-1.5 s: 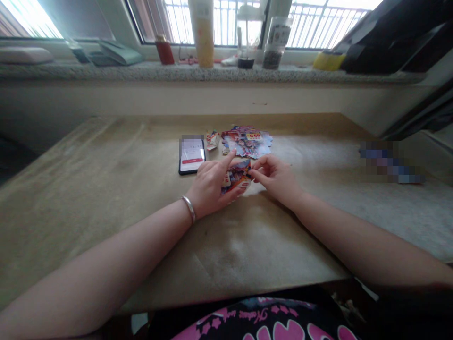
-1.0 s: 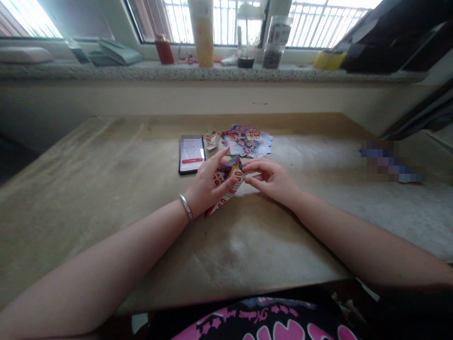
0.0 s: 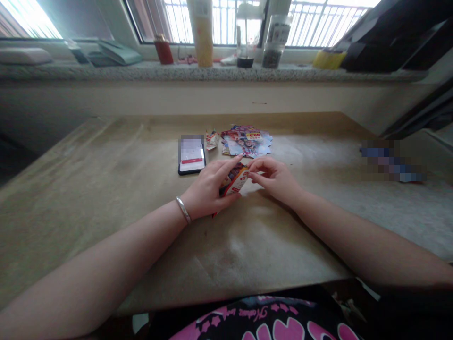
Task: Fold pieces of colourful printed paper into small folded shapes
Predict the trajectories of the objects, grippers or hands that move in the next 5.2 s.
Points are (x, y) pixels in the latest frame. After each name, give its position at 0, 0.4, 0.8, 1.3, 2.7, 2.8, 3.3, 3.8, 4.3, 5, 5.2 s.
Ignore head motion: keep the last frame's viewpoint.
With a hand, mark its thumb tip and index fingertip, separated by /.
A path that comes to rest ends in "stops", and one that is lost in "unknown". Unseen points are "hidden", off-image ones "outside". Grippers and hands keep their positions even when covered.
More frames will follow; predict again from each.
colourful printed paper sheet: (235, 181) (236, 175) (234, 174) (239, 163) (241, 166) (241, 166) (241, 166) (239, 165) (241, 168) (241, 173) (240, 174)
left hand: (237, 194)/(244, 156) (233, 188)/(238, 149) (234, 181)/(236, 155) (237, 178)/(237, 170) (234, 178)/(235, 175) (233, 178)/(237, 176) (235, 178)/(234, 179) (235, 180)/(234, 180) (237, 181)/(235, 181) (237, 183)/(237, 183) (238, 184)/(237, 185)
right hand: (248, 175)/(250, 175) (250, 175)/(251, 176) (245, 182)/(246, 174) (252, 169)/(254, 167) (254, 177)/(251, 177) (253, 178)/(251, 178) (252, 178)/(250, 177) (250, 179)/(248, 182) (250, 179)/(248, 181) (246, 181)/(245, 183) (245, 183)/(244, 184)

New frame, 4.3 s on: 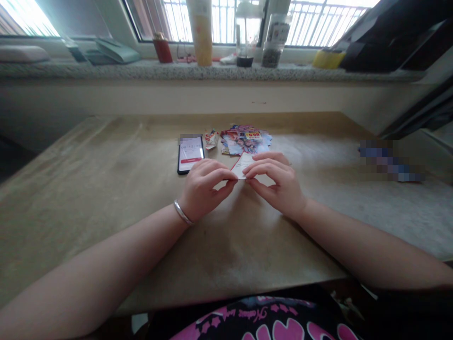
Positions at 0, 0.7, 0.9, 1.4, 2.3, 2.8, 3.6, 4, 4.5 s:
colourful printed paper sheet: (240, 168) (240, 173) (239, 174) (240, 178) (241, 174) (243, 172) (243, 166) (239, 159) (239, 172)
left hand: (237, 180)/(234, 181) (236, 183)/(236, 183) (238, 184)/(237, 185) (239, 186)/(234, 189) (240, 186)/(235, 190) (239, 184)/(233, 189) (232, 177)/(231, 175) (224, 170)/(232, 172) (232, 182)/(236, 176)
right hand: (249, 179)/(248, 181) (245, 181)/(244, 183) (245, 183)/(243, 184) (244, 186)/(243, 187) (247, 183)/(247, 185) (252, 178)/(250, 181) (255, 171)/(254, 174) (250, 177)/(248, 179) (252, 172)/(249, 167)

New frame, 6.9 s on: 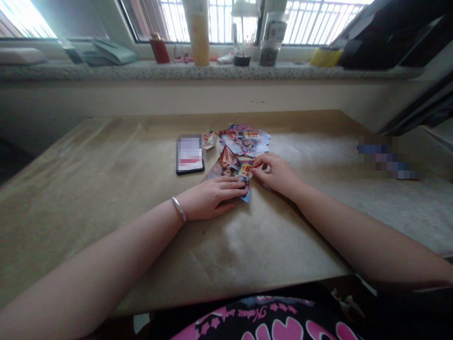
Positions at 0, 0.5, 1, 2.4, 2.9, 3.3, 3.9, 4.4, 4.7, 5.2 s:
colourful printed paper sheet: (234, 172) (234, 172) (234, 170) (235, 174) (235, 177) (235, 176) (238, 182) (235, 183) stops
left hand: (234, 205)/(249, 193) (238, 213)/(254, 202) (236, 206)/(249, 197) (238, 210)/(250, 192) (241, 213)/(250, 193) (240, 209)/(251, 200) (239, 211)/(245, 167) (237, 205)/(239, 157) (239, 205)/(240, 154) (240, 203)/(240, 155)
right hand: (253, 170)/(254, 171) (253, 166)/(254, 165) (253, 166)/(254, 163) (248, 176)/(247, 158) (251, 174)/(252, 170) (248, 174)/(247, 167) (246, 174)/(249, 154) (242, 175)/(246, 166) (240, 173)/(246, 176) (247, 174)/(250, 180)

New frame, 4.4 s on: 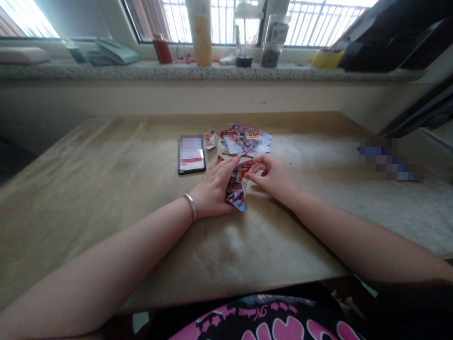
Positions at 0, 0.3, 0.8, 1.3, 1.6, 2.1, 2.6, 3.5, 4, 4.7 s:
colourful printed paper sheet: (238, 183) (237, 184) (238, 185) (235, 176) (233, 177) (240, 171) stops
left hand: (239, 205)/(242, 158) (241, 204)/(243, 155) (242, 202)/(243, 155) (238, 186)/(237, 149) (241, 182)/(238, 158) (237, 177)/(238, 171) (239, 178)/(235, 174) (238, 179)/(235, 178) (235, 176)/(232, 177) (231, 175)/(234, 175)
right hand: (244, 176)/(248, 167) (243, 173)/(248, 176) (249, 174)/(252, 181) (251, 169)/(246, 170) (243, 182)/(239, 175) (247, 176)/(246, 175) (249, 176)/(248, 177) stops

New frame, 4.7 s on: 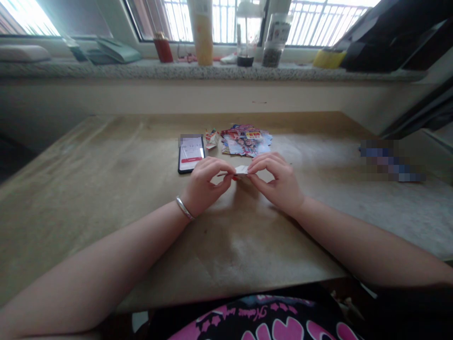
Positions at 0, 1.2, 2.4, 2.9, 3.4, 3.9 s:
left hand: (231, 175)/(235, 175) (240, 180)/(238, 180) (240, 180)/(235, 184) (238, 179)/(233, 183) (237, 178)/(232, 173) (233, 176)/(234, 177)

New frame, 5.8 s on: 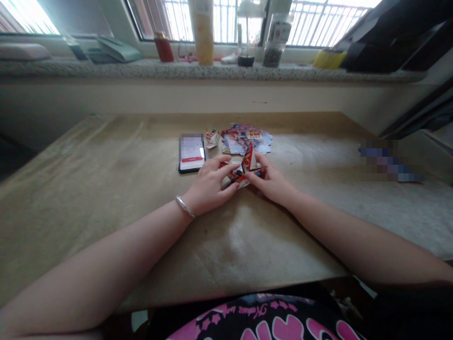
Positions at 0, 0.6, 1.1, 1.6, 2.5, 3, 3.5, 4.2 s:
left hand: (238, 184)/(240, 166) (241, 194)/(242, 167) (238, 183)/(238, 170) (233, 178)/(231, 168) (231, 178)/(224, 144) (234, 171)/(228, 164) (236, 173)/(232, 170) (241, 177)/(236, 167)
right hand: (245, 175)/(245, 155) (246, 173)/(247, 165) (244, 173)/(245, 163) unknown

